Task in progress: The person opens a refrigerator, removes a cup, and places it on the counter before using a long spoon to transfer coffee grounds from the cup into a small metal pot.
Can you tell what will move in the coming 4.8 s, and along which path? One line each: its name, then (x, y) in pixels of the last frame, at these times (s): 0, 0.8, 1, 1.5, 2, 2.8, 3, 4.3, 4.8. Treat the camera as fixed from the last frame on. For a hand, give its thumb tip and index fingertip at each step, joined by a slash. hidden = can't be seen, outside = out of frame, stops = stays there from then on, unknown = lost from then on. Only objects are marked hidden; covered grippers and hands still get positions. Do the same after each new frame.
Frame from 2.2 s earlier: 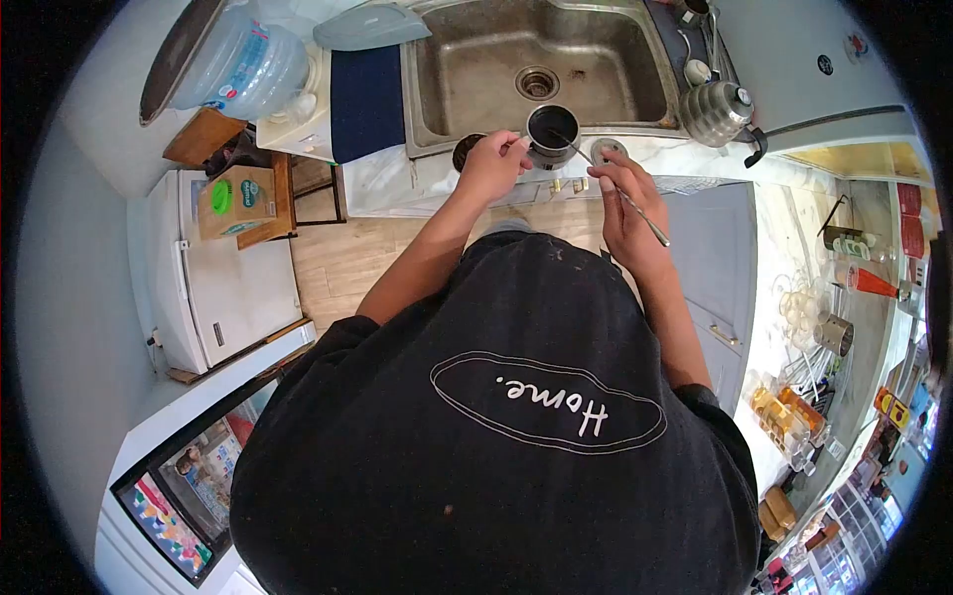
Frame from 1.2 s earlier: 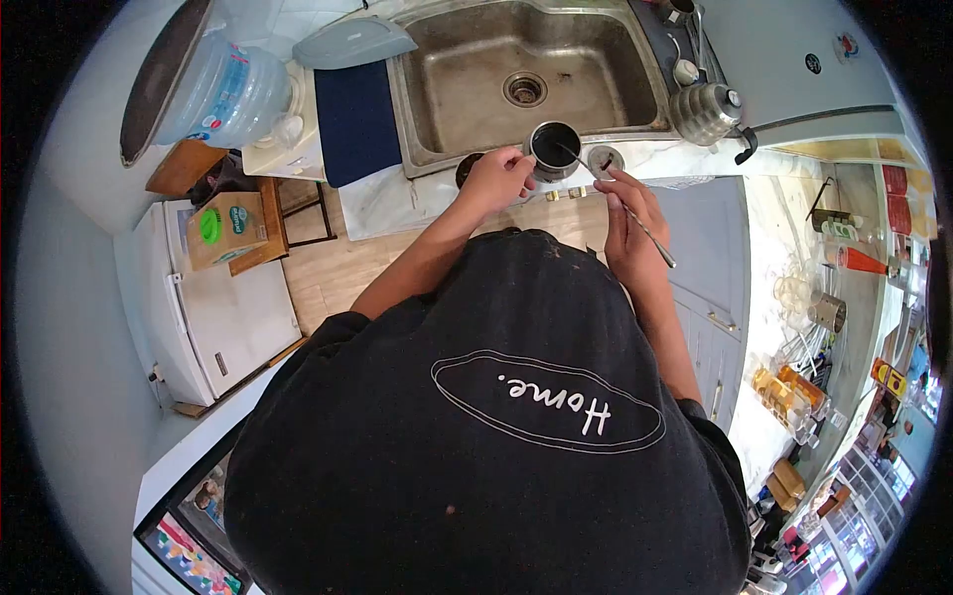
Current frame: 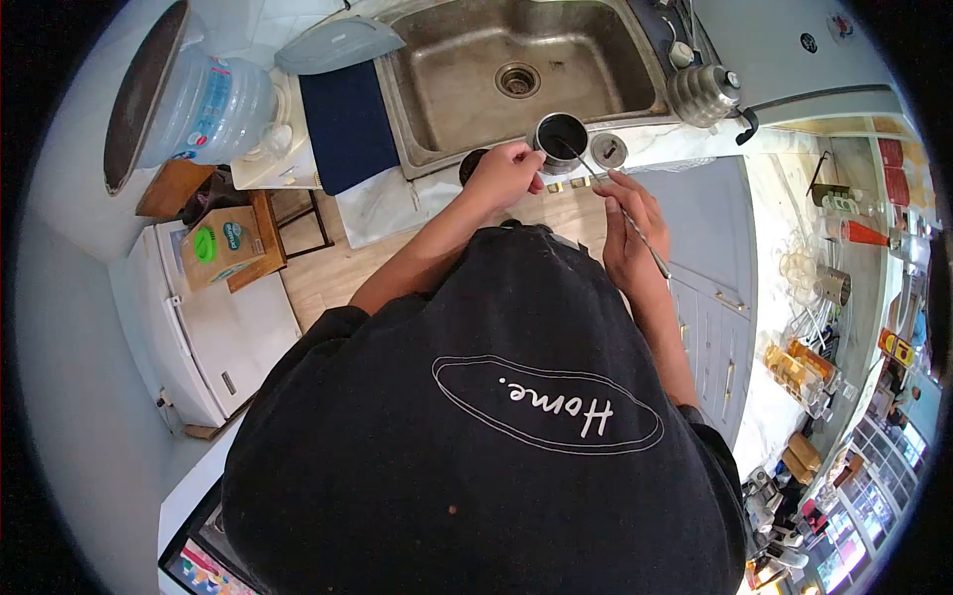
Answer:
long metal bar spoon: (616, 201) (617, 204) (617, 205) (619, 206) (619, 206) (620, 205) (622, 205) (630, 210) (637, 206)

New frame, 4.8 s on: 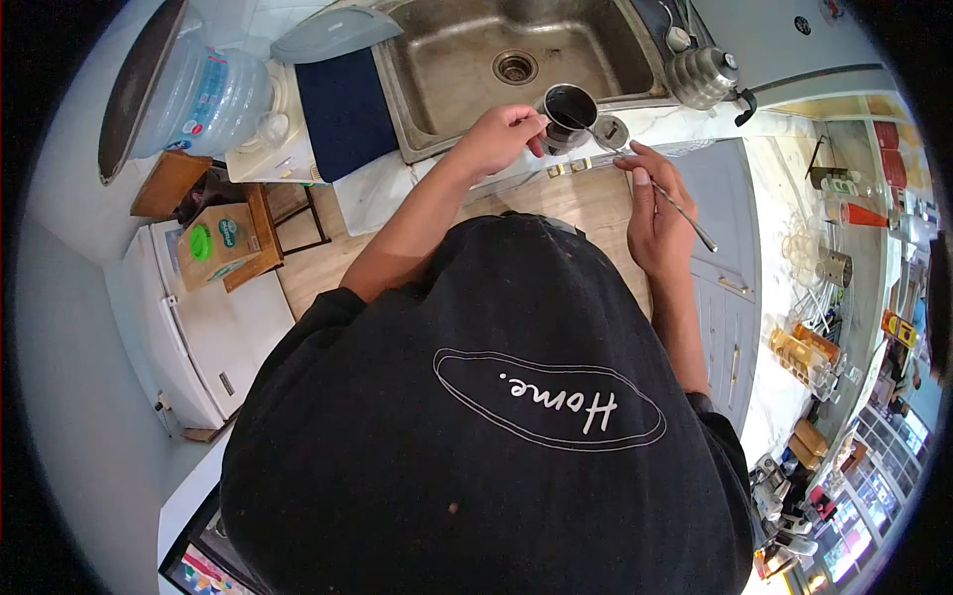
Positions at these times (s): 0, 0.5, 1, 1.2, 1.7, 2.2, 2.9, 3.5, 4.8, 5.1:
long metal bar spoon: (646, 174) (643, 178) (635, 176) (643, 173) (627, 168) (623, 179) (625, 181) (623, 182) (645, 177) (650, 177)
right hand: (636, 168)/(626, 163) (634, 169)/(622, 163) (625, 171)/(617, 166) (636, 164)/(628, 159) (624, 165)/(615, 157) (614, 178)/(611, 166) (621, 178)/(611, 168) (614, 181)/(612, 170) (633, 168)/(628, 161) (637, 167)/(632, 160)

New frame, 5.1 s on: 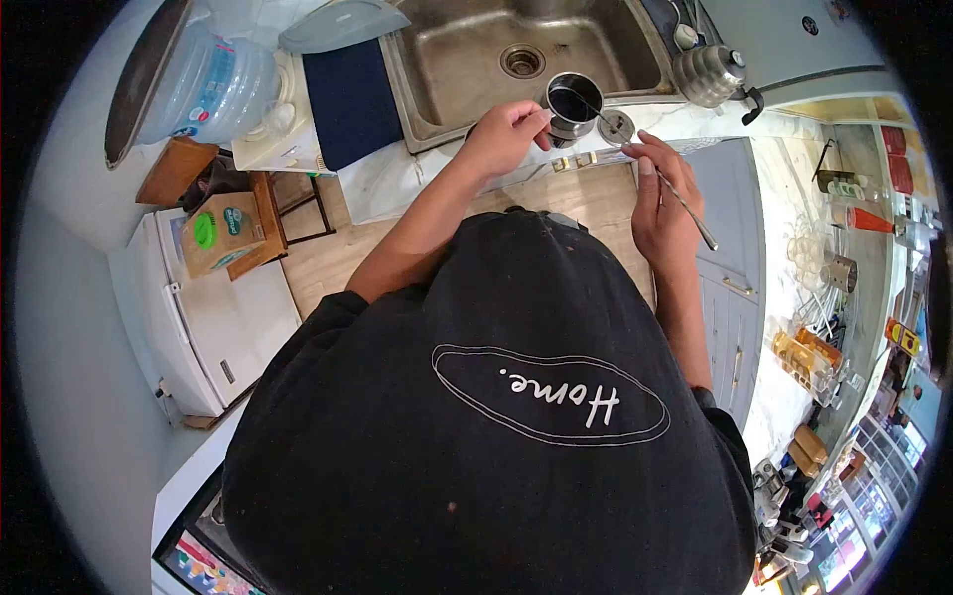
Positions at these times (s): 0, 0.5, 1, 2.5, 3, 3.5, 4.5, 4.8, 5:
long metal bar spoon: (652, 168) (649, 166) (659, 174) (656, 179) (656, 180) (658, 183) (710, 148) (717, 137) (708, 125)
right hand: (639, 158)/(634, 151) (639, 161)/(634, 154) (646, 164)/(640, 156) (655, 171)/(639, 160) (645, 173)/(639, 161) (655, 174)/(639, 164) (746, 168)/(726, 154) (753, 153)/(732, 139) (745, 136)/(721, 125)

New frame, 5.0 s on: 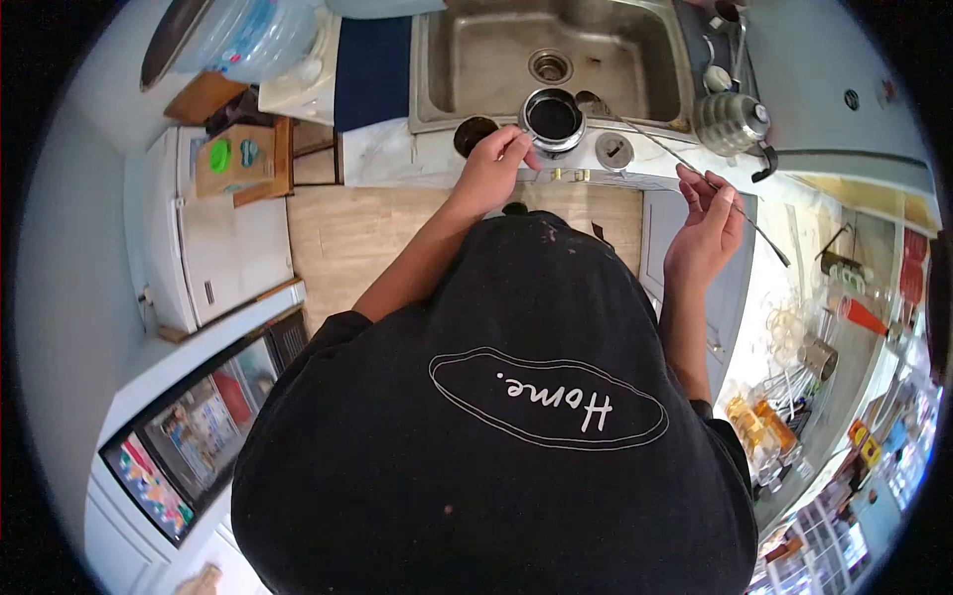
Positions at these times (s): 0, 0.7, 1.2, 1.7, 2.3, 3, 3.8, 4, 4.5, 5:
small metal pot with handle: (552, 119) (468, 128) (470, 137) stops
long metal bar spoon: (691, 168) (611, 109) (609, 109) (618, 110) (668, 131) (649, 142) (670, 147) (689, 165) (676, 158) (676, 156)
left hand: (527, 139)/(532, 155) (449, 153)/(462, 168) (452, 157)/(461, 173) (455, 156)/(462, 165) (439, 162)/(416, 155) (463, 176)/(436, 164) (451, 189)/(424, 164) (487, 187)/(463, 158) (572, 193)/(553, 164) (603, 194)/(578, 169)
right hand: (728, 189)/(705, 172) (652, 107)/(625, 105) (650, 108)/(623, 106) (654, 109)/(629, 106) (703, 136)/(678, 130) (677, 146)/(651, 141) (717, 163)/(693, 153) (730, 186)/(709, 177) (703, 171)/(687, 166) (694, 164)/(684, 171)

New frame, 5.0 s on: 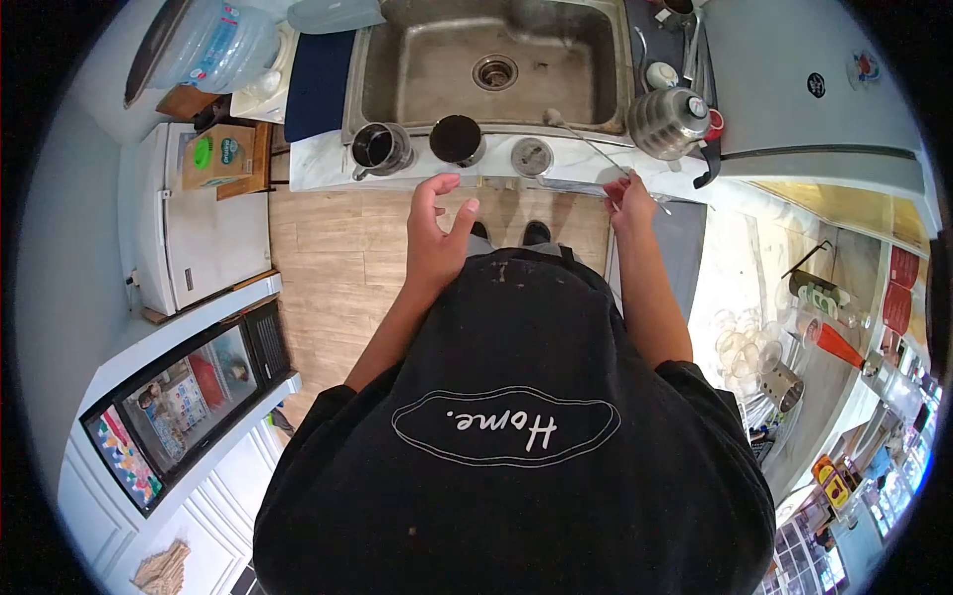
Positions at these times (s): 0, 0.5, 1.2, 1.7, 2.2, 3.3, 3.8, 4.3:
dark cup of coffee: (456, 140) (456, 140) (456, 140) (455, 141) (456, 138) (404, 71) (306, 52) (284, 43)
left hand: (474, 203)/(454, 178) (484, 200)/(465, 176) (465, 211)/(448, 194) (437, 242)/(418, 230) (404, 254)/(388, 243) (312, 192)/(306, 183) (268, 187)/(263, 181) (266, 201)/(263, 198)
right hand: (631, 169)/(620, 177) (629, 171)/(618, 183) (570, 157)/(570, 164) (457, 171)/(454, 118) (451, 169)/(443, 111) (374, 101)/(382, 34) (282, 78)/(278, 30) (267, 62)/(261, 31)

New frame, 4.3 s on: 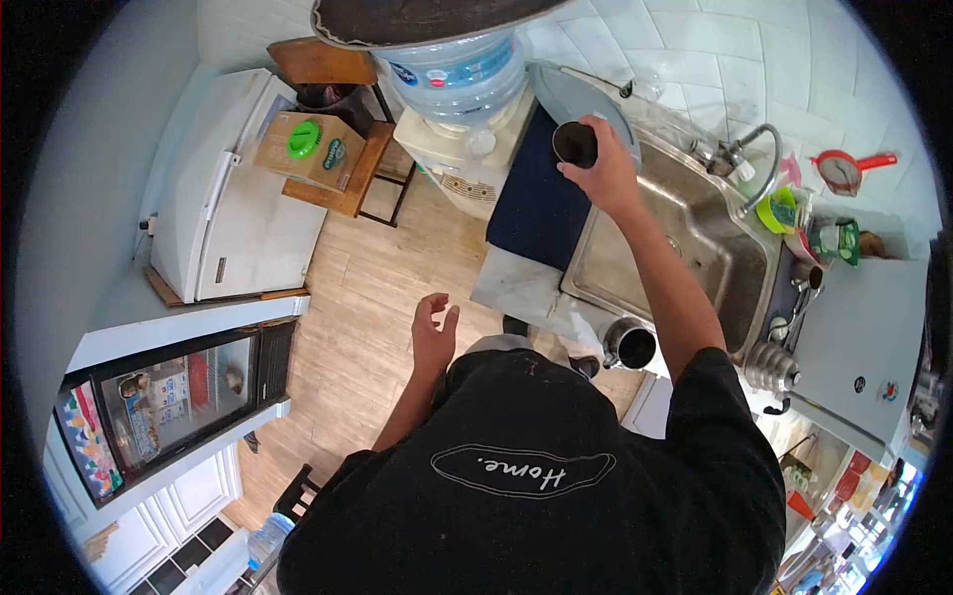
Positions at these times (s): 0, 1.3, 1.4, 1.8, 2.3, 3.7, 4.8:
dark cup of coffee: (575, 144) (545, 132) stops
left hand: (455, 308)/(445, 296) (451, 310)/(439, 298) (452, 311)/(440, 299) (465, 313)/(451, 297) (558, 336)/(548, 312) (692, 474)/(697, 461) (711, 491)/(714, 482)
right hand: (563, 164)/(582, 120) (536, 148)/(552, 106) (536, 149)/(552, 105) (570, 159)/(589, 118) (699, 313)/(711, 294) (729, 519)/(735, 524) (736, 504)/(750, 512)

